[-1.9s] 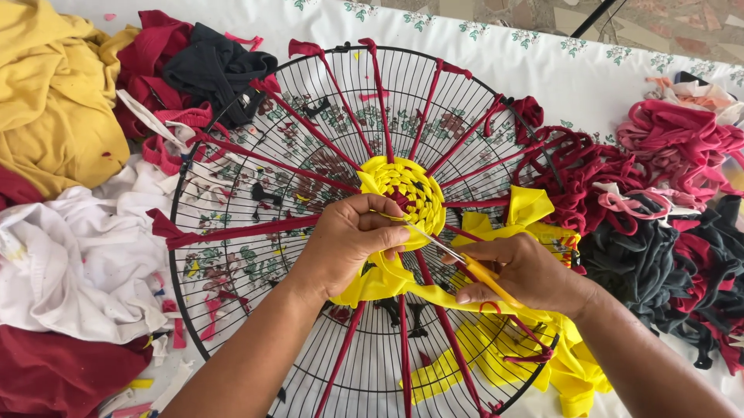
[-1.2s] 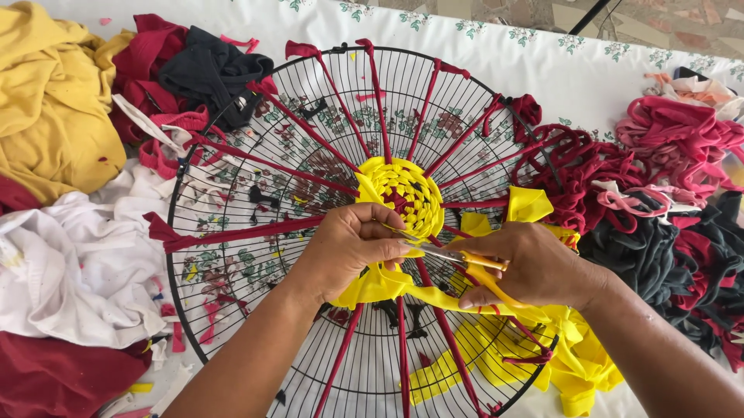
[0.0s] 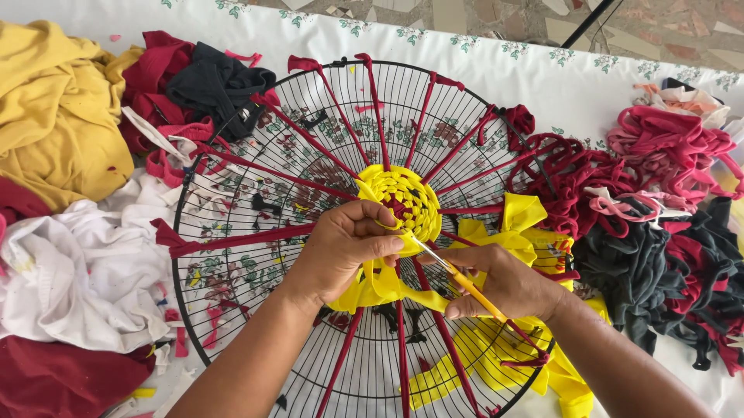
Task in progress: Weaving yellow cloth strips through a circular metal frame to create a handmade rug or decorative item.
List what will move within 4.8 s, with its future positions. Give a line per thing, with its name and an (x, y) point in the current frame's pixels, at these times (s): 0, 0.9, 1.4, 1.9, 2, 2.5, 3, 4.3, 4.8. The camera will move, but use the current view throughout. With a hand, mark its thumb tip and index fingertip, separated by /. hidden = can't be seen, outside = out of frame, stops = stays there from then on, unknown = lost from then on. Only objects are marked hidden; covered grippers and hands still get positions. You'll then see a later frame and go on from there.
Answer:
yellow-handled scissors: (457, 275) (457, 268) (469, 259) (448, 284) (441, 284) (439, 186) (418, 247) (419, 253) (426, 258)
left hand: (397, 247)/(390, 223) (397, 250)/(393, 227) (401, 258)/(398, 234) (381, 218)/(370, 200) (381, 214)/(368, 197) (397, 226)/(383, 211) (388, 222)/(370, 204) (383, 225)/(376, 206) (390, 236)/(381, 216)
right hand: (446, 321)/(425, 257) (455, 311)/(440, 258) (471, 301)/(464, 255) (461, 302)/(432, 323) (427, 312)/(413, 306) (404, 224)/(409, 186) (402, 269)/(418, 235) (406, 264)/(419, 222) (404, 283)/(421, 227)

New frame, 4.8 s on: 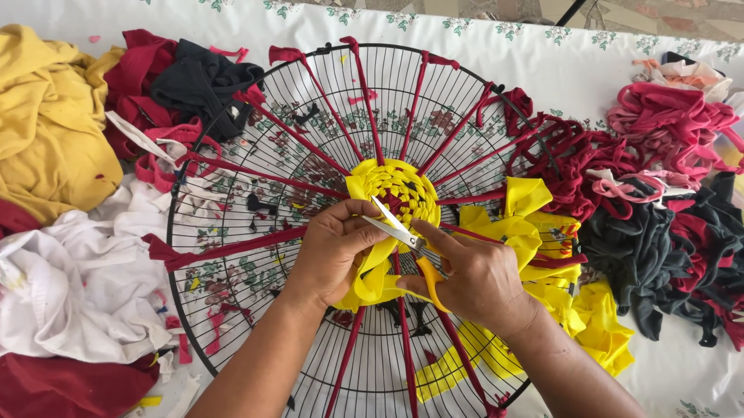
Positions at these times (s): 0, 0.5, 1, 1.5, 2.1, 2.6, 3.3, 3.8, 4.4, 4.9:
yellow-handled scissors: (422, 254) (417, 254) (409, 249) (409, 244) (516, 214) (506, 206) (549, 191) stops
yellow cloth strip with woven end: (374, 269) (378, 271) (383, 266) (382, 263) (386, 258) (383, 263) (362, 236) (370, 243) (361, 236) (355, 260)
yellow cloth strip with red mark: (412, 291) (412, 291) (412, 291) (412, 291) (412, 291) (412, 291) (473, 225) (412, 240) (427, 193) (413, 231)
left hand: (385, 233)/(376, 212) (386, 229)/(378, 217) (380, 223)/(375, 216) (379, 223)/(376, 209) (394, 228)/(389, 203) (401, 232)/(392, 204) (358, 197)/(345, 174) (392, 215)/(371, 176) (352, 195)/(334, 176) (392, 206)/(365, 176)
right hand: (402, 280)/(417, 222) (396, 277)/(413, 222) (385, 269)/(413, 211) (388, 264)/(412, 210) (550, 238)/(527, 193) (547, 209)/(533, 196) (527, 206)/(511, 213) (404, 221)/(391, 215) (505, 200)/(478, 184) (468, 222)/(445, 216)

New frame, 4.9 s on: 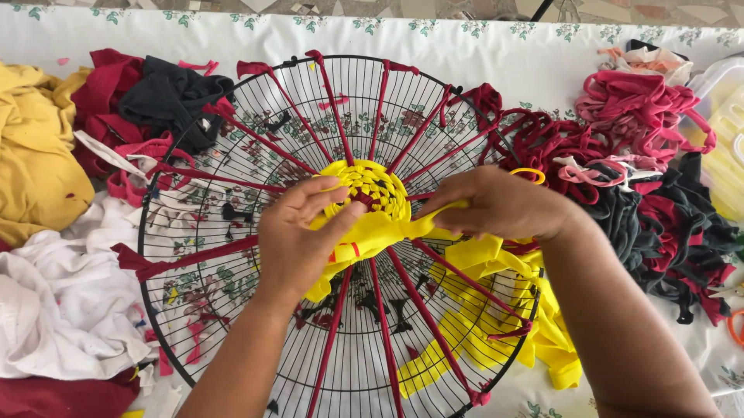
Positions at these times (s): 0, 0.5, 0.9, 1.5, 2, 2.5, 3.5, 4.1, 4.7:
yellow-handled scissors: (521, 178) (521, 178) (521, 178) (521, 178) (521, 178) (521, 178) (505, 194) (375, 259) (371, 261)
yellow cloth strip with red mark: (381, 232) (373, 242) (374, 244) (370, 256) (367, 258) (370, 256) (376, 253) (358, 253) (352, 253)
left hand: (362, 209)/(337, 182) (368, 226)/(362, 206) (362, 221)/(364, 208) (373, 224)/(365, 207) (374, 228)/(362, 207) (379, 227)/(368, 209) (373, 229)/(364, 214) (361, 214)/(352, 198) (361, 212)/(349, 193)
right hand: (440, 220)/(418, 216) (396, 213)/(380, 206) (395, 204)/(377, 204) (388, 223)/(372, 213) (390, 226)/(375, 209) (392, 219)/(372, 194) (517, 229)/(507, 174) (379, 296)/(376, 246) (372, 291)/(376, 245)

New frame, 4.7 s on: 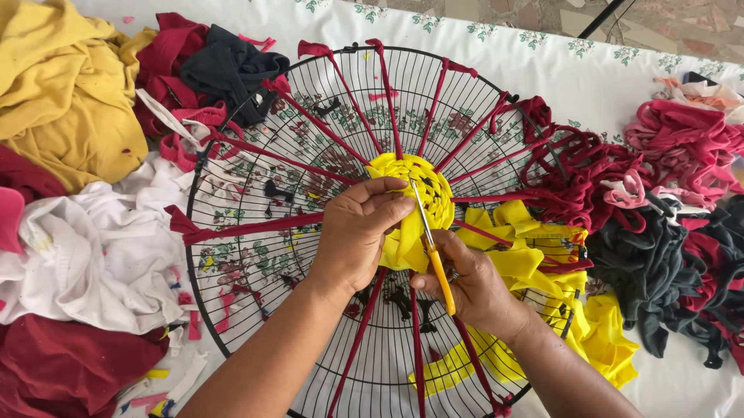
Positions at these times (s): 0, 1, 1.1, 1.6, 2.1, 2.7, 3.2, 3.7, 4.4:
yellow-handled scissors: (432, 251) (453, 262) (455, 262) (474, 264) (488, 262) (480, 199) (448, 247) stops
yellow cloth strip with red mark: (406, 242) (411, 251) (411, 253) (414, 261) (415, 258) (415, 251) stops
left hand: (415, 203)/(402, 183) (422, 225)/(417, 203) (421, 225)/(416, 203) (424, 241)/(423, 218) (425, 239)/(424, 217) (423, 225)/(415, 206) (413, 213)/(406, 194) (410, 214)/(408, 193) (407, 211)/(405, 192)
right hand: (412, 283)/(421, 238) (434, 302)/(446, 254) (438, 301)/(447, 254) (462, 298)/(463, 256) (475, 294)/(473, 254) (431, 238)/(449, 201) (419, 275)/(446, 231) (429, 265)/(451, 231) (427, 267)/(448, 225)

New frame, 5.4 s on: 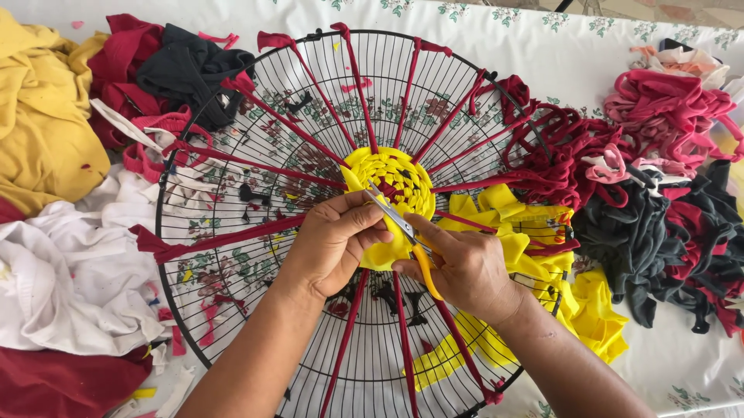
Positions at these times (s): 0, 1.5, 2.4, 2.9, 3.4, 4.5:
yellow-handled scissors: (416, 245) (412, 237) (448, 184) (448, 185) (447, 202) (426, 237)
left hand: (376, 211)/(378, 200) (382, 208)/(389, 208) (403, 218)/(398, 204) (398, 220)/(402, 215) (394, 213)/(398, 222) (392, 217)/(399, 213)
right hand: (399, 263)/(410, 211) (392, 261)/(414, 205) (417, 223)/(416, 181) (414, 222)/(419, 177) (410, 231)/(427, 188) (419, 256)/(428, 195)

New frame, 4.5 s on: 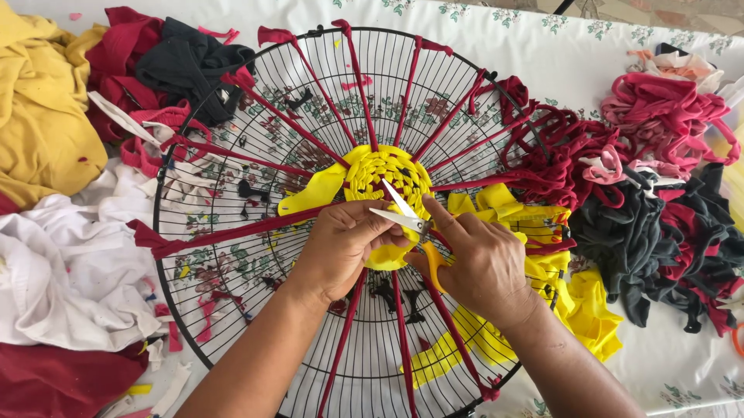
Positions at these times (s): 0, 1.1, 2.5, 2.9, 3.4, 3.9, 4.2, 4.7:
yellow-handled scissors: (425, 235) (423, 234) (444, 193) (469, 201) (528, 216) (515, 220) (504, 224) (504, 224)
yellow cloth strip with woven end: (316, 190) (316, 190) (316, 190) (316, 190) (316, 190) (316, 190) (316, 190) (289, 201)
yellow cloth strip with red mark: (389, 250) (389, 249) (401, 247) (402, 247) (388, 234) (390, 232) (361, 238) (327, 238)
left hand: (393, 214)/(399, 211) (390, 211)/(395, 212) (398, 218)/(408, 216) (404, 222)/(405, 226) (365, 198)/(369, 197) (379, 230)/(377, 227) (343, 222)/(350, 216) (369, 276)/(374, 272)
right hand: (418, 254)/(429, 193) (414, 246)/(422, 193) (410, 223)/(420, 183) (453, 240)/(468, 180) (554, 228)/(546, 211) (462, 221)/(459, 185) (381, 196)/(364, 171) (306, 208)/(312, 192)

